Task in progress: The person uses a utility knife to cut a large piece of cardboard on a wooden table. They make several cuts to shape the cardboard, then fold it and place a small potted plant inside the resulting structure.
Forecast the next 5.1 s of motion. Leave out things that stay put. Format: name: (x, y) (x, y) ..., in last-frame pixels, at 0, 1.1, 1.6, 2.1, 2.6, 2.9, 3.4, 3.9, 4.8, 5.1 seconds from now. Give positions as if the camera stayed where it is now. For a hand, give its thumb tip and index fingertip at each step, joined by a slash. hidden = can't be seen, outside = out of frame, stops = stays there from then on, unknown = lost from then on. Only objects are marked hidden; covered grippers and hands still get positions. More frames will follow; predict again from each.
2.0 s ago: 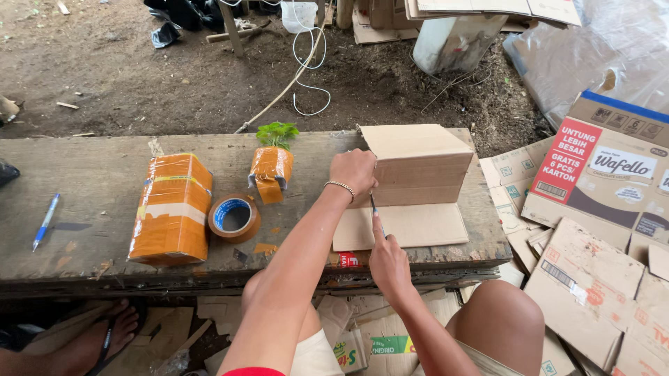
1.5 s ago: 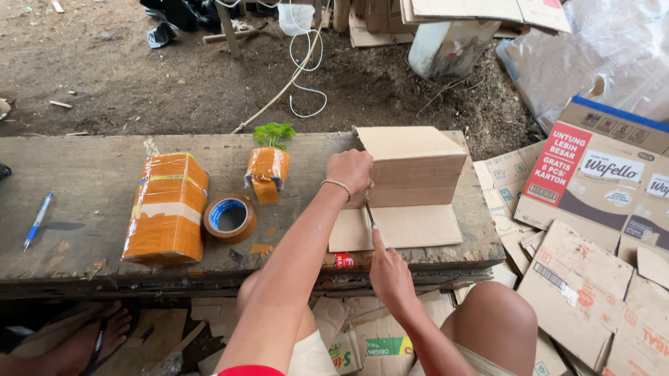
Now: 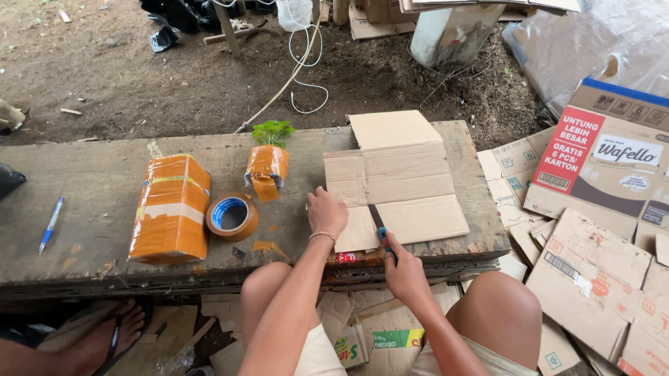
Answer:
large creased cardboard sheet: (406, 178) (420, 176) (408, 161) (413, 177) (421, 182) (435, 182) (465, 174) (427, 194) (417, 201) (416, 201)
blue utility knife: (380, 230) (392, 194) (386, 196) (396, 192) (376, 168) (403, 142) (428, 94) (379, 138) (389, 200) (384, 213)
narrow cardboard strip: (345, 188) (353, 187) (328, 175) (341, 182) (352, 184) (365, 189) (378, 163) (351, 190) stops
left hand: (346, 201)/(319, 188) (355, 194)/(352, 181) (337, 190)/(335, 180) (344, 198)/(343, 188) (353, 208)/(354, 193) (347, 196)/(321, 161) (361, 240)/(360, 230) (342, 259)/(324, 213) (348, 193)/(339, 195) (345, 192)/(337, 200)
right hand: (389, 253)/(388, 231) (400, 229)/(402, 196) (392, 221)/(396, 194) (399, 217)/(416, 189) (371, 191)/(376, 192) (392, 174)/(398, 180) (403, 137)/(410, 140) (370, 170)/(375, 171) (392, 216)/(396, 202) (391, 226)/(386, 213)

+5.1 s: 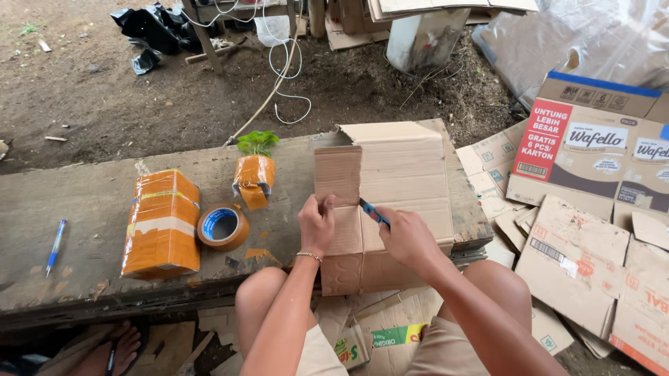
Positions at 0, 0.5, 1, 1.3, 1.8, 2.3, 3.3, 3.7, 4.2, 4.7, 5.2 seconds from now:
blue utility knife: (372, 212) (370, 214) (373, 218) (374, 222) (381, 233) (377, 222) (388, 253) (382, 243) (383, 254) (386, 267) (418, 237)
narrow cardboard strip: (340, 196) (336, 198) (337, 198) (337, 199) (338, 201) (339, 198) (332, 196) (330, 194) (337, 197) (336, 197) (317, 186)
left hand: (334, 195)/(327, 204) (336, 195)/(332, 200) (338, 194)/(331, 206) (338, 194)/(330, 207) (339, 193)/(331, 206) (340, 194)/(337, 198) (337, 189)/(329, 204) (334, 188)/(326, 203) (341, 189)/(329, 205) (340, 190)/(328, 207) (319, 183)/(312, 198)
right hand: (380, 223)/(374, 212) (376, 223)/(371, 204) (386, 229)/(379, 218) (389, 239)/(383, 226) (395, 251)/(388, 238) (385, 234)/(382, 219) (405, 273)/(399, 251) (392, 255)/(388, 238) (392, 267)/(389, 247) (399, 285)/(394, 263) (417, 268)/(424, 259)

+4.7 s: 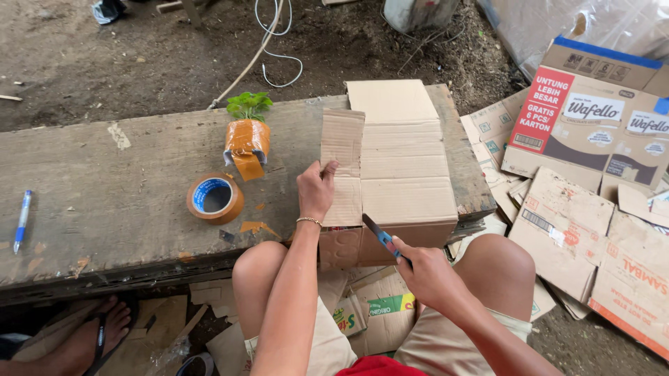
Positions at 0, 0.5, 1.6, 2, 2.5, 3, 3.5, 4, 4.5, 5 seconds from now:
large creased cardboard sheet: (403, 172) (395, 179) (390, 179) (396, 175) (397, 170) (401, 132) (405, 139) (409, 138) stops
blue utility knife: (385, 239) (417, 209) (390, 164) (390, 163) (447, 163) (495, 97) (413, 148) (371, 173) (370, 165) (373, 186)
narrow cardboard strip: (342, 167) (322, 155) (349, 209) (394, 304) stops
small cardboard piece with circular dents: hidden (345, 253) (345, 253) (354, 247) (351, 241) (357, 177) stops
left hand: (337, 161)/(323, 178) (314, 153)/(306, 169) (314, 203)/(309, 215) (361, 237)/(339, 185) (367, 220)/(349, 197) (349, 162)/(342, 158) (348, 161)/(344, 155) (348, 156)/(342, 157) stops
right hand: (398, 257)/(392, 235) (416, 240)/(422, 231) (399, 182)/(403, 169) (399, 181)/(403, 166) (441, 174)/(449, 171) (465, 117)/(466, 118) (408, 176)/(411, 167) (373, 192)/(378, 183) (371, 187)/(378, 179) (373, 209)/(383, 208)

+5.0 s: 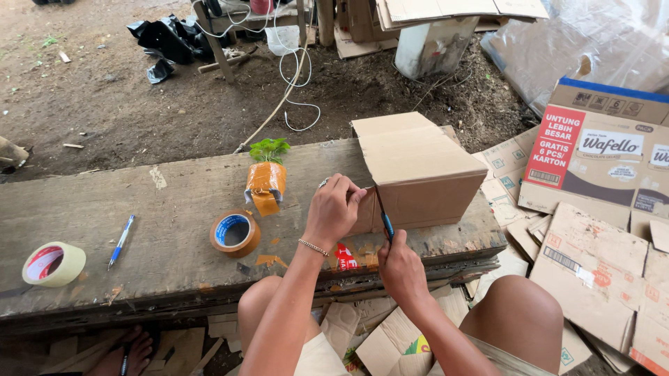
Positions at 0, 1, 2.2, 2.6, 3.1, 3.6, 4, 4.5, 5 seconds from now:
blue utility knife: (386, 221) (379, 199) (383, 226) (381, 207) (378, 204) (380, 218) (381, 220) (379, 205) (380, 212)
left hand: (364, 190)/(354, 193) (369, 187)/(363, 190) (374, 184)/(370, 183) (379, 189)/(375, 186) (378, 182)/(374, 179) (376, 177)/(373, 176) (375, 180)/(362, 178) (377, 187)/(367, 184) (377, 186)/(369, 181)
right hand: (386, 244)/(395, 243) (379, 224)/(389, 222) (386, 249)/(397, 249) (388, 224)/(397, 227) (378, 229)/(390, 228) (380, 242)/(392, 243) (383, 247)/(394, 246) (401, 241)/(389, 208) (399, 259)/(393, 220)

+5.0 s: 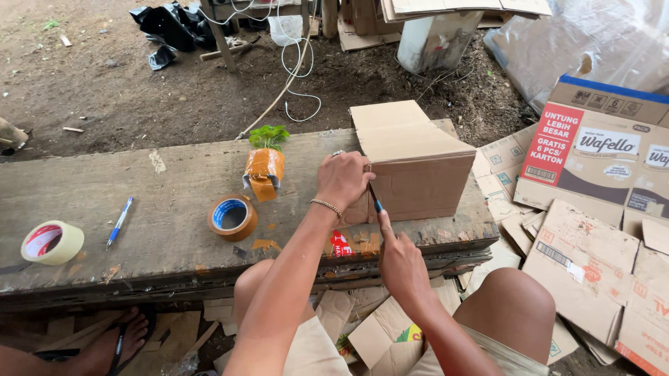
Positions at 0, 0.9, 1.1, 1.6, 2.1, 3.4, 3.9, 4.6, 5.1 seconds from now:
large creased cardboard sheet: (413, 162) (413, 160) (412, 161) (415, 160) (412, 160) (413, 162) (410, 160) (385, 209) (375, 204)
blue utility knife: (376, 203) (374, 210) (377, 217) (371, 205) (376, 228) (376, 235) (387, 253) (419, 209) (428, 211)
small cardboard piece with circular dents: (356, 209) (356, 211) (355, 211) (355, 212) (354, 210) (354, 210) (350, 208) (327, 285) (294, 249)
left hand: (374, 177)/(366, 172) (372, 178)/(364, 175) (371, 178)/(362, 174) (370, 184)/(363, 175) (371, 183)/(361, 174) (371, 183)/(363, 176) (367, 177)/(355, 171) (340, 250)/(325, 243) (371, 228)/(340, 190)
right hand: (393, 249)/(388, 210) (391, 257)/(385, 219) (394, 267)/(387, 228) (384, 245)/(379, 209) (384, 271)/(385, 237) (389, 280)/(384, 242) (398, 280)/(398, 259) (420, 228)/(427, 221) (420, 225)/(433, 222)

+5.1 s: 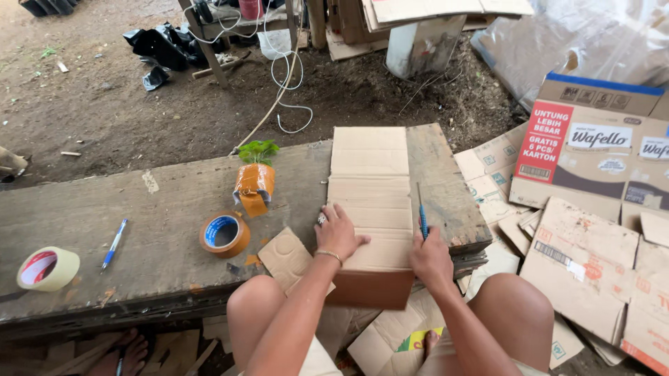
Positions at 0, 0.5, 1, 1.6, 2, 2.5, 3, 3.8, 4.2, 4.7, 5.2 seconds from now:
large creased cardboard sheet: (370, 211) (371, 217) (352, 226) (393, 187) (423, 189) (482, 177) (546, 205) (420, 152) (429, 168) (400, 212) (415, 212)
blue utility knife: (422, 216) (432, 199) (424, 196) (423, 202) (422, 207) (422, 212) (422, 212) (424, 198) (451, 236) (462, 205) (405, 232)
left hand: (368, 235)/(335, 199) (348, 229)/(348, 227) (339, 272)/(351, 275) (362, 197)/(378, 197) (436, 214)/(444, 220) (396, 214)/(403, 210) (440, 108)/(433, 83) (342, 149)/(347, 143) (320, 201)/(327, 185) (300, 259)/(319, 242) (356, 230)/(317, 205)
right hand: (416, 230)/(430, 226) (427, 226)/(441, 219) (429, 220)/(443, 207) (574, 237)/(568, 238) (495, 233)/(503, 232) (550, 210)/(554, 205) (488, 261)/(467, 243) (395, 204)/(417, 179) (462, 243)/(468, 259) (458, 205)/(463, 203) (408, 246)/(416, 225)

